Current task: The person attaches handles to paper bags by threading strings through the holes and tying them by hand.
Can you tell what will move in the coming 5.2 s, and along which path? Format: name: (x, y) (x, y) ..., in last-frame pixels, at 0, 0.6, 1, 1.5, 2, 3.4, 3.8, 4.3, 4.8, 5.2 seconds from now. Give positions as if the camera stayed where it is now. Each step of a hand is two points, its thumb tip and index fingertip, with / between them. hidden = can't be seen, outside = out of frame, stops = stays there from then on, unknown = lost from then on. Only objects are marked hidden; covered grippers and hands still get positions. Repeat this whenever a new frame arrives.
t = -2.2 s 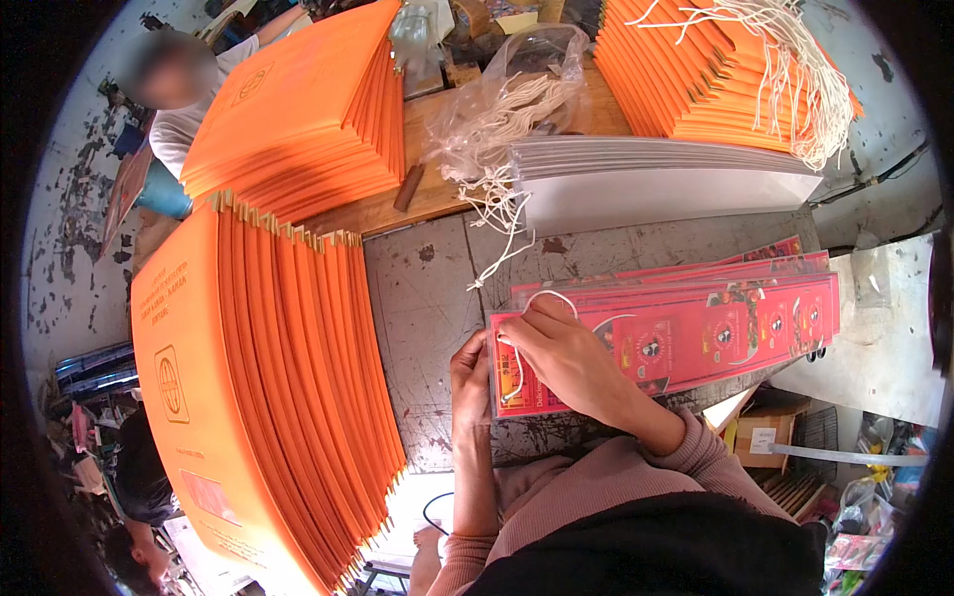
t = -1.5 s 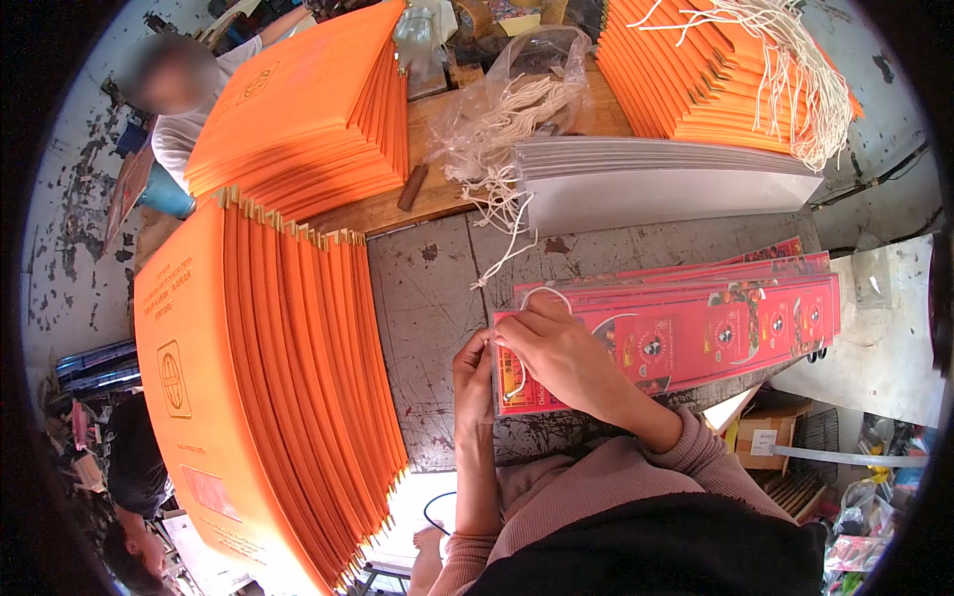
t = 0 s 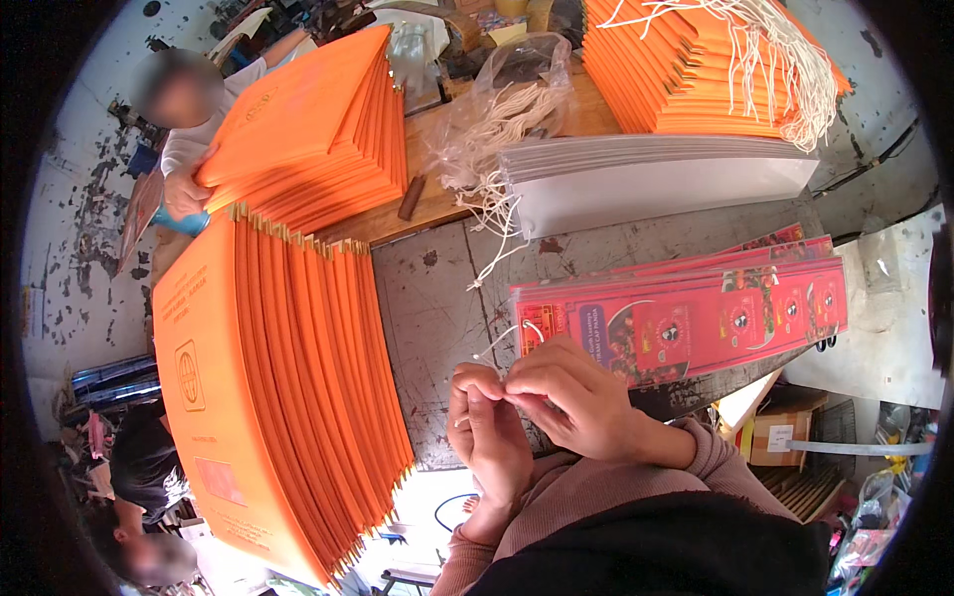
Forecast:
red printed flat bag with white back: (693, 331) (693, 331) (693, 331) (693, 331) (693, 331) (693, 331) (693, 331) (693, 331) (693, 331) (696, 351)
white string: (499, 343) (499, 344) (508, 349) (511, 354) (515, 350) (498, 356) (501, 354) (494, 359) (492, 384) (477, 407)
left hand: (473, 387)/(496, 394) (459, 390)/(485, 393) (436, 408)/(496, 368) (426, 423)/(492, 348) (486, 409)/(511, 391) (496, 363)/(482, 341) (499, 363)/(494, 357) (466, 364)/(458, 363) (475, 392)/(462, 388) (424, 418)/(416, 416)
right hand: (513, 397)/(515, 381) (508, 390)/(507, 372) (498, 426)/(492, 412) (500, 436)/(498, 416) (516, 418)/(524, 411) (510, 368)/(508, 349) (512, 365)/(508, 351) (508, 360)/(491, 330) (509, 385)/(500, 365) (597, 398)/(573, 371)

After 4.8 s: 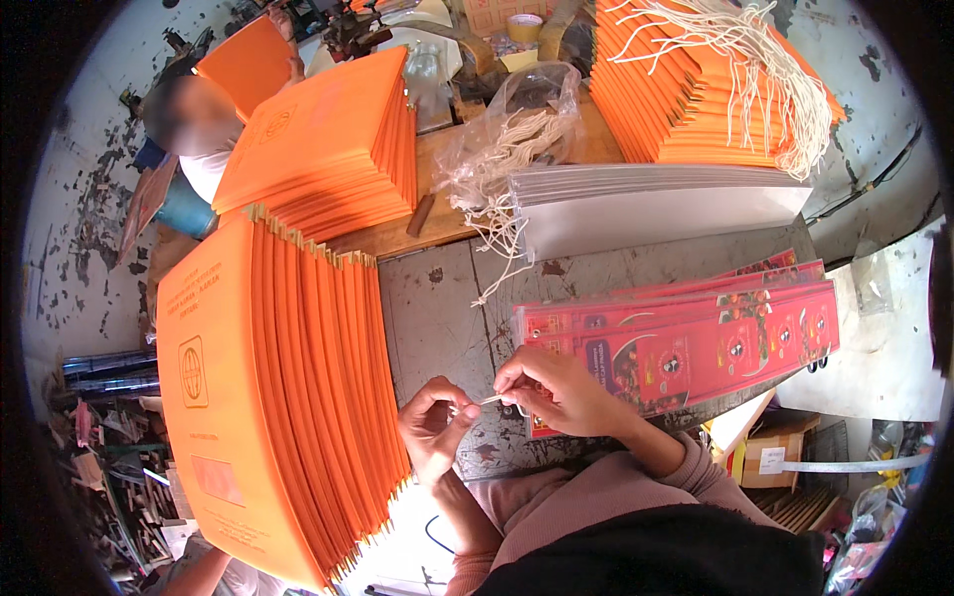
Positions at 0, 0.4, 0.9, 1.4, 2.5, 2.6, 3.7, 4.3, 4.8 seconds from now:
red printed flat bag with white back: (692, 361) (691, 367) (685, 247) (673, 230) stops
white string: (492, 399) (476, 421) (520, 287) (503, 273) stops
red printed flat bag with white back: hidden hidden (690, 340) (690, 340) (690, 346) (684, 350) (687, 349) (664, 390) (679, 352)
white string: hidden hidden hidden hidden (630, 230) (614, 283) (615, 300) (608, 306) (585, 286)
red printed flat bag with white back: hidden hidden hidden hidden hidden hidden hidden (691, 330) (691, 279)
left hand: (477, 405)/(465, 400) (430, 425)/(422, 424) (457, 335)/(445, 315) (474, 354)/(464, 332) (538, 397)/(511, 381) (534, 402)/(511, 387) (537, 404)/(515, 398) (486, 402)/(491, 390) (510, 407)/(513, 397)
right hand: (511, 399)/(503, 379) (595, 414)/(574, 386) (680, 241)/(672, 235) (663, 212)/(668, 190) (556, 384)/(552, 368) (554, 385)/(547, 365) (599, 364)/(595, 352) (578, 380)/(573, 360) (575, 348)/(568, 339)

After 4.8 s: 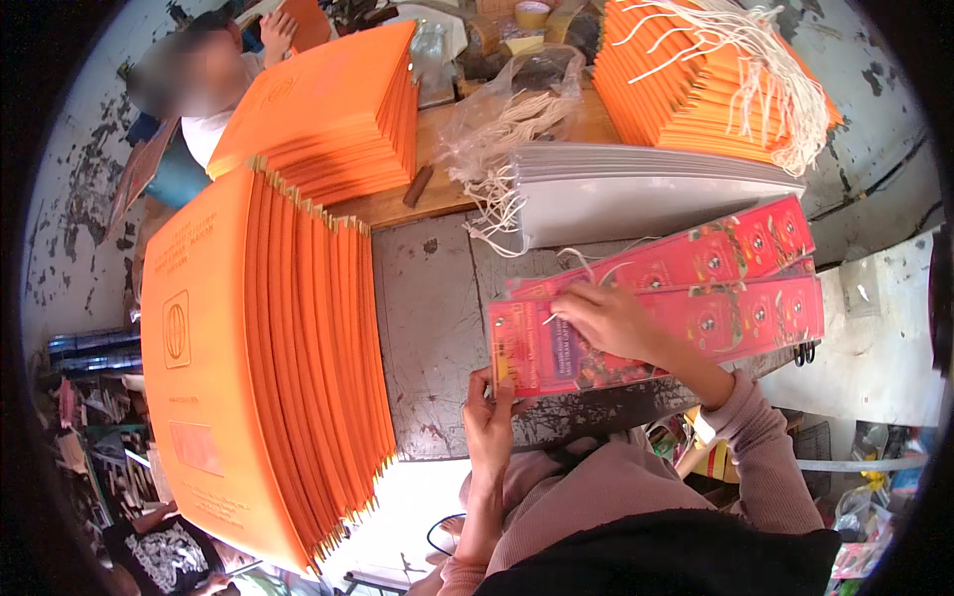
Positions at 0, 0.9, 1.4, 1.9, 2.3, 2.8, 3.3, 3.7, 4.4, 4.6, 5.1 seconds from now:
white string: (581, 261) (580, 287) (600, 302) (625, 335) (572, 357) (529, 372) (518, 370) (518, 376) (518, 347) (507, 342) (500, 297)
left hand: (502, 380)/(504, 370) (507, 383)/(516, 375) (490, 372)/(496, 363) (465, 337)/(471, 337) (485, 321)/(487, 305) (498, 331)/(505, 319) (494, 331)/(503, 318) (493, 323)/(503, 323) (473, 347)/(486, 349) (495, 342)/(509, 344) (406, 339)/(427, 335)
right hand: (569, 322)/(563, 313) (537, 393)/(531, 375) (542, 389)/(548, 372) (751, 288)/(742, 320) (613, 264)/(608, 264) (522, 320)/(526, 309) (524, 334)/(517, 312) (516, 338)/(510, 313) (548, 353)/(545, 316) (530, 361)/(524, 330) (523, 333)/(524, 309)

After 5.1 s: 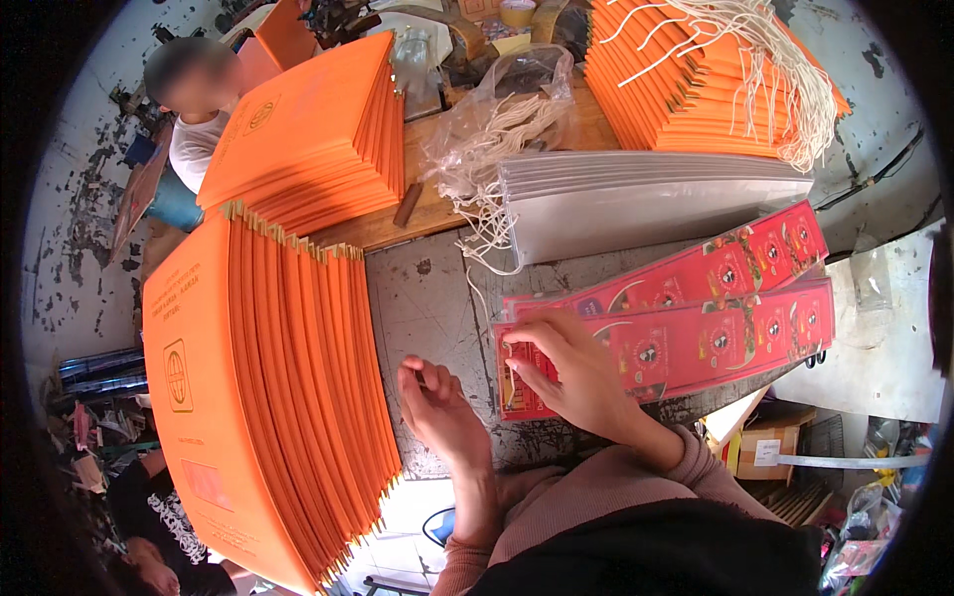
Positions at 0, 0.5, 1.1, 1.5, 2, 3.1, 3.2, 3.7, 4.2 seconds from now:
white string: (490, 328) (485, 354) (541, 367) (520, 369) (512, 372) (504, 363) (498, 361) (505, 395) (485, 389)
left hand: (401, 370)/(422, 365) (446, 333)/(467, 325) (515, 371)/(540, 367) (498, 426)/(539, 377) (476, 461)/(534, 386) (447, 417)/(500, 395) (440, 399)/(473, 398) (481, 399)/(485, 386) (476, 394)/(474, 376)
right hand: (516, 363)/(515, 340) (514, 359)/(514, 346) (550, 359)/(535, 332) (528, 412)/(520, 383) (510, 437)/(508, 411) (495, 451)/(490, 448) (490, 449)/(488, 443) (501, 381)/(498, 371) (494, 393)/(492, 382)

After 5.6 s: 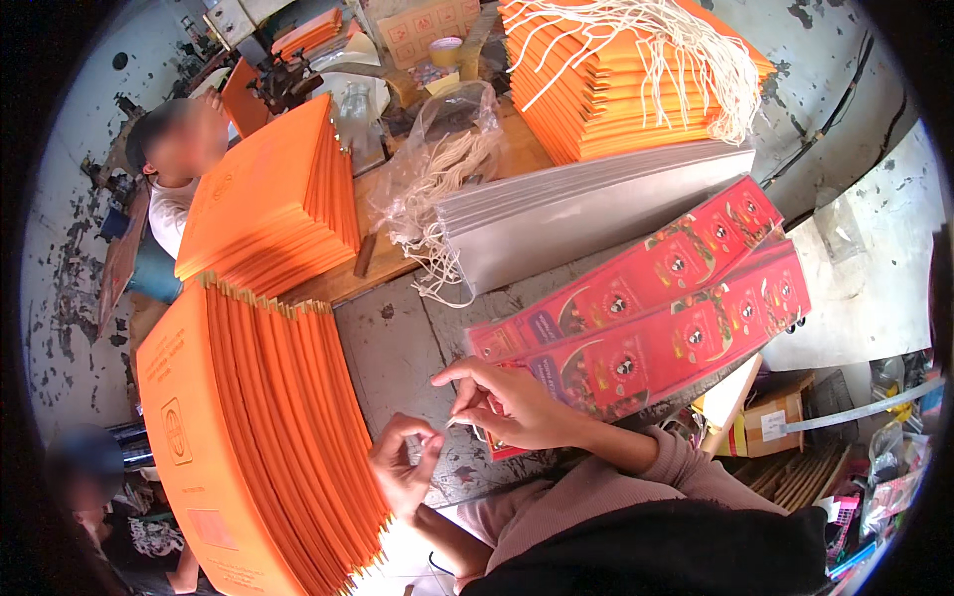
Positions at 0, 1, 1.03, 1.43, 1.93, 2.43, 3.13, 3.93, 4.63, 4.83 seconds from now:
red printed flat bag with white back: (656, 358) (645, 225) (638, 221) (607, 236) (598, 229) stops
white string: (455, 425) (446, 280) (447, 277) (459, 309) (431, 317) stops
red printed flat bag with white back: (634, 291) (634, 291) (634, 291) (629, 279) (622, 317) (622, 340) (623, 350) stops
white string: hidden hidden hidden hidden hidden hidden (657, 115) (533, 319) (557, 327) (562, 337)
left hand: (442, 436)/(428, 432) (431, 384)/(413, 361) (441, 388)/(422, 362) (507, 393)/(491, 351) (479, 409)/(473, 402) (452, 435)/(461, 419) (451, 407)/(454, 396) (477, 425)/(482, 411) (478, 425)/(482, 413) (462, 407)/(466, 404)
right hand: (461, 417)/(438, 380) (642, 234)/(622, 213) (637, 228)/(616, 211) (604, 234)/(596, 206) (665, 349)/(645, 283) (676, 376)/(659, 342) (663, 163)/(666, 153) (509, 431)/(494, 416) (489, 430)/(496, 419) (530, 423)/(541, 406)

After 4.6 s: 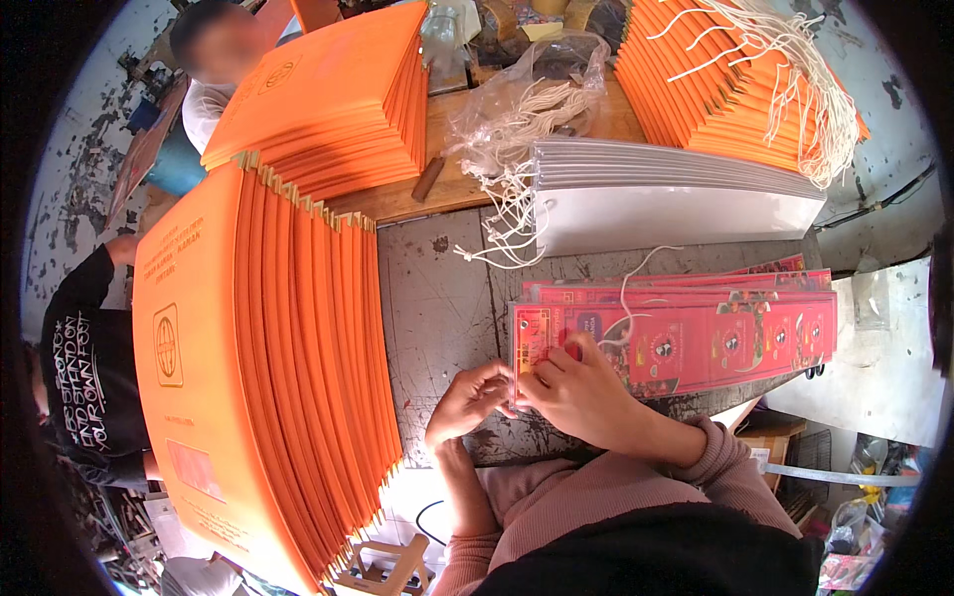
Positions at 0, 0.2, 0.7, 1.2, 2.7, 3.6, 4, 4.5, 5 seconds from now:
white string: (625, 305) (620, 316) (633, 334) (556, 420) (539, 381) (559, 401) (557, 401) (562, 401) (562, 416)
left hand: (508, 387)/(515, 376) (495, 365)/(499, 362) (470, 384)/(466, 384) (439, 341)/(444, 336) (493, 309)/(515, 311) (501, 330)/(514, 313) (499, 333)/(509, 316) (506, 340)/(518, 325) (515, 348)/(516, 329)
right hand: (528, 397)/(538, 387) (570, 397)/(584, 383) (787, 245)/(779, 279) (544, 302)/(542, 290) (528, 317)/(537, 310) (530, 332)/(530, 318) (526, 333)/(524, 320) (530, 339)/(522, 327) (521, 349)/(519, 336)

